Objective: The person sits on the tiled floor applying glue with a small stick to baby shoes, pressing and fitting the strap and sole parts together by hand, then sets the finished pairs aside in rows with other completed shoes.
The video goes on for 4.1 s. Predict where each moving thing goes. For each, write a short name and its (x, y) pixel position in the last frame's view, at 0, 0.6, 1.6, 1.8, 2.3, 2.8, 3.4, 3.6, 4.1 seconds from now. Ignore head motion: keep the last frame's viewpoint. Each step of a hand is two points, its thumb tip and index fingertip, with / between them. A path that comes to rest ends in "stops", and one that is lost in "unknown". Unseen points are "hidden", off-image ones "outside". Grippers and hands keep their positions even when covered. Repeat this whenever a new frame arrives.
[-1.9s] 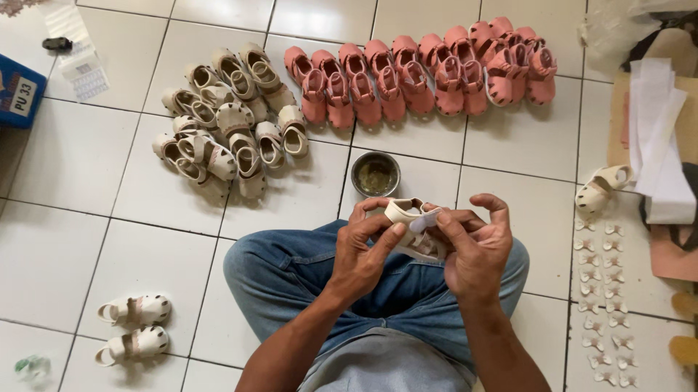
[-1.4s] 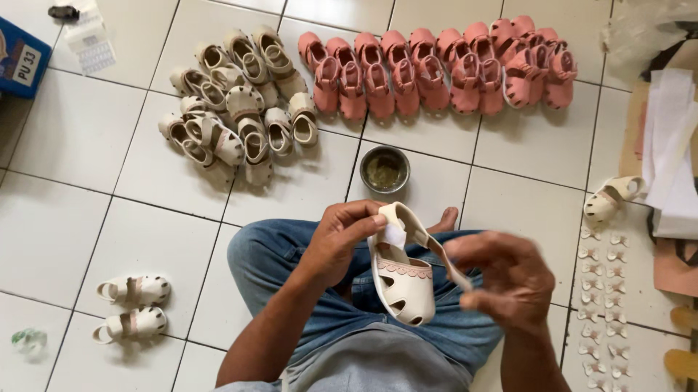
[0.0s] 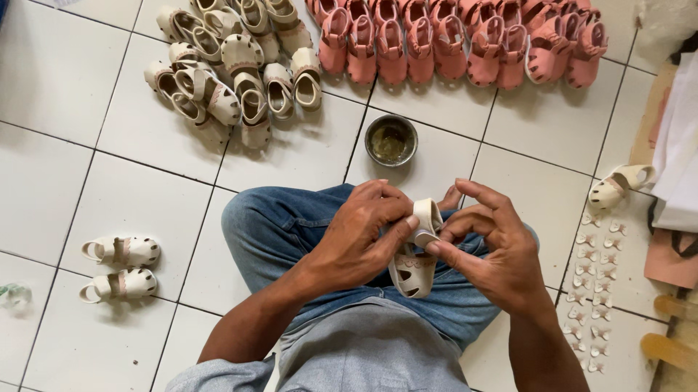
cream baby sandal: (416, 250) (390, 235) (339, 186) (336, 184) (348, 180) (359, 187) (371, 198) (374, 199) (372, 192)
left hand: (414, 224)/(415, 220) (385, 233)/(372, 192) (305, 170)/(352, 169) (303, 168)/(350, 167) (332, 180)/(338, 162) (314, 163)/(360, 153) (327, 173)/(372, 165) (332, 174)/(372, 164) (340, 172)/(365, 161)
right hand: (435, 249)/(461, 181) (405, 239)/(436, 184) (383, 169)/(396, 155) (390, 179)/(401, 167) (367, 197)/(417, 152) (418, 226)/(408, 184) (439, 235)/(389, 197) (440, 232)/(392, 190) (385, 250)/(390, 190)

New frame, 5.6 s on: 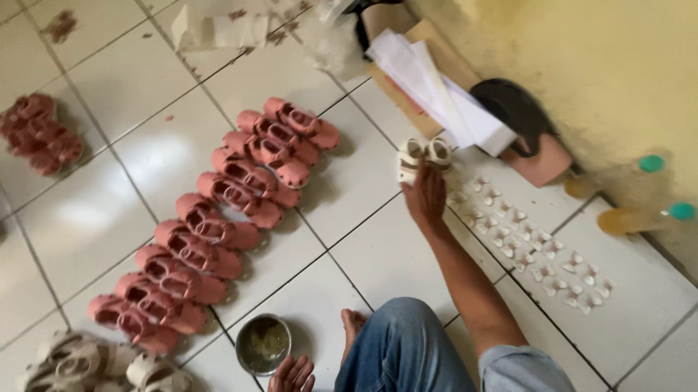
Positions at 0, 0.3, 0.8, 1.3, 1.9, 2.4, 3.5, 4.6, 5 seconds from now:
cream baby sandal: (409, 163) (414, 175) stops
cream baby sandal: (164, 377) (164, 377) (164, 377) outside outside outside outside outside outside
left hand: (276, 351)/(293, 344) (319, 364)/(322, 349) (226, 359)/(196, 363) outside outside outside outside outside outside
right hand: (397, 179)/(423, 146) (404, 182)/(417, 172) (367, 271)/(357, 239) (318, 311)/(301, 311) outside/(352, 348) outside outside outside outside

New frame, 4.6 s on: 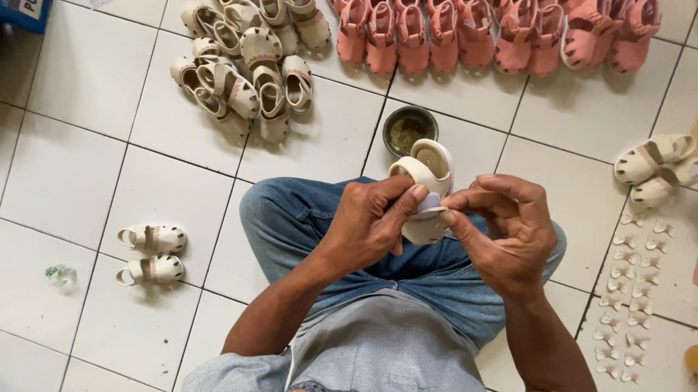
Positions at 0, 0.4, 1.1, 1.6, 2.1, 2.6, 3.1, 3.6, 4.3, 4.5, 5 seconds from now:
cream baby sandal: (423, 194) (425, 194) (415, 196) (428, 175) (420, 186) (391, 221) (371, 205) (354, 199) (374, 203) (375, 219) (378, 221)
left hand: (425, 191)/(423, 211) (424, 196)/(424, 211) (375, 172)/(383, 172) (399, 169)/(406, 150) (361, 196)/(394, 146) (376, 177)/(416, 184) (359, 186)/(363, 169) (325, 166)/(368, 157) (355, 190)/(371, 155) (360, 209)/(388, 164) (353, 203)/(376, 168)
right hand: (447, 217)/(485, 179) (442, 214)/(498, 166) (435, 212)/(456, 166) (430, 210)/(463, 172) (502, 191)/(531, 144) (430, 199)/(469, 151) (386, 205)/(419, 170) (400, 166)/(412, 145) (391, 196)/(429, 151) (398, 215)/(434, 163) (488, 244)/(408, 202)

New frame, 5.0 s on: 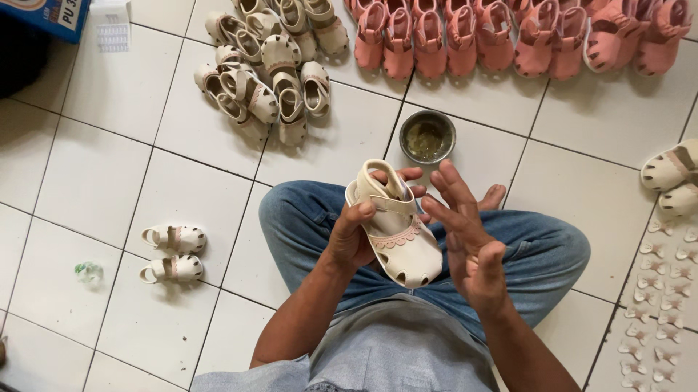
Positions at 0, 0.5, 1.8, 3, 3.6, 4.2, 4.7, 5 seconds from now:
cream baby sandal: (395, 225) (409, 213) (405, 209) (410, 212) (453, 198) (271, 144) (189, 197) (191, 208)
left hand: (369, 207)/(393, 172) (385, 194)/(409, 160) (395, 191)/(410, 165) (401, 197)/(411, 167) (399, 171)/(394, 151) (340, 175)/(315, 139) (222, 183)/(221, 180) (218, 196)/(235, 190)
right hand: (506, 250)/(425, 206) (504, 236)/(427, 195) (466, 257)/(443, 194) (467, 207)/(487, 164) (471, 231)/(488, 187) (348, 147)/(355, 99) (418, 144)/(417, 108) (495, 154)/(509, 125)

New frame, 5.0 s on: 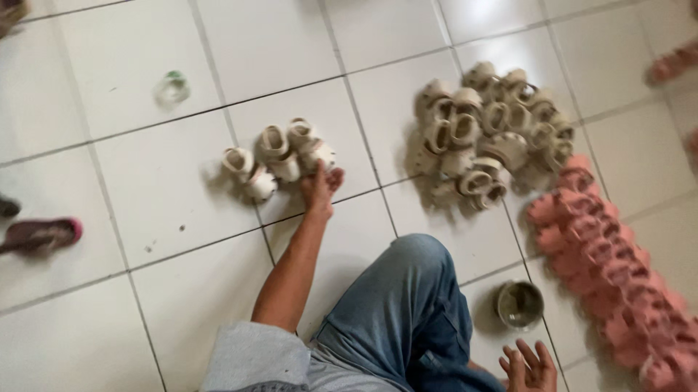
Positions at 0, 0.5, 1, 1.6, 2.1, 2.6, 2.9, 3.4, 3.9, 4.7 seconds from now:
small metal glue bowl: (519, 304) (519, 304) (519, 304) (519, 304) (517, 305) (541, 336) (575, 372) (563, 352) (567, 349) (567, 348)
bunch of cream baby sandals: (480, 163) (480, 163) (480, 163) (480, 163) (477, 151) (474, 173) (522, 254) (536, 286) stops
bunch of cream baby sandals: (435, 125) (435, 125) (435, 125) (435, 125) (435, 125) (435, 125) (435, 125) (435, 125) (430, 118) (489, 246)
left hand: (320, 150)/(328, 157) (357, 195)/(358, 185) (382, 178)/(386, 168) (456, 179)/(460, 129) (454, 176)/(456, 136) (449, 167)/(456, 140) (487, 242)/(512, 210) (487, 228)/(498, 191) (436, 157)/(436, 119) (468, 276)/(486, 245)
right hand: (518, 349)/(543, 341) outside outside outside (503, 313)/(537, 322) (520, 343)/(564, 357) (543, 381)/outside (534, 359)/(565, 380) (550, 368)/(576, 389) (550, 367)/(572, 387)

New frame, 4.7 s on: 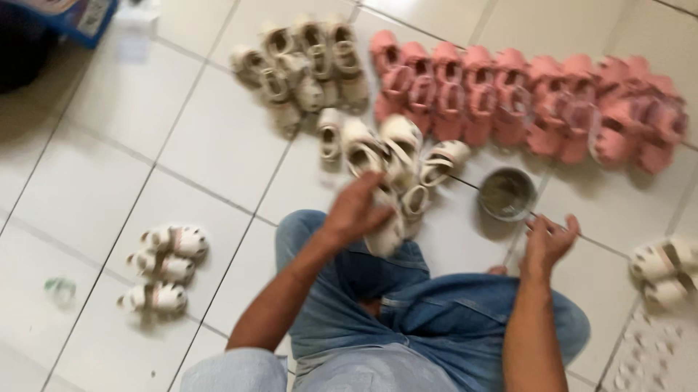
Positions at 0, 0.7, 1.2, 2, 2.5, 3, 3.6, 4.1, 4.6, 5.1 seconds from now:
cream baby sandal: (329, 135) (329, 135) (375, 185) (432, 260) (457, 259) (454, 251) (450, 242) (477, 253) (460, 268) (469, 272)
bunch of cream baby sandals: (380, 174) (433, 269) (433, 269) (433, 269) (433, 269) (433, 269) (433, 269) (433, 269) hidden hidden
left hand: (391, 209)/(381, 173) (374, 176)/(352, 143) (359, 198)/(366, 177) (432, 263)/(426, 229) (463, 265)/(440, 228) (462, 263)/(440, 217) (451, 251)/(432, 206) (443, 235)/(446, 212) (450, 230)/(465, 218) (466, 253)/(467, 223)
right hand: (541, 207)/(578, 205) (480, 234)/(511, 219) (456, 235)/(481, 207) (440, 268)/(497, 234) (491, 253)/(536, 233) (482, 250)/(532, 229) (460, 256)/(528, 231) (533, 268)/(603, 239) (482, 306)/(527, 269) (497, 297)/(548, 250)

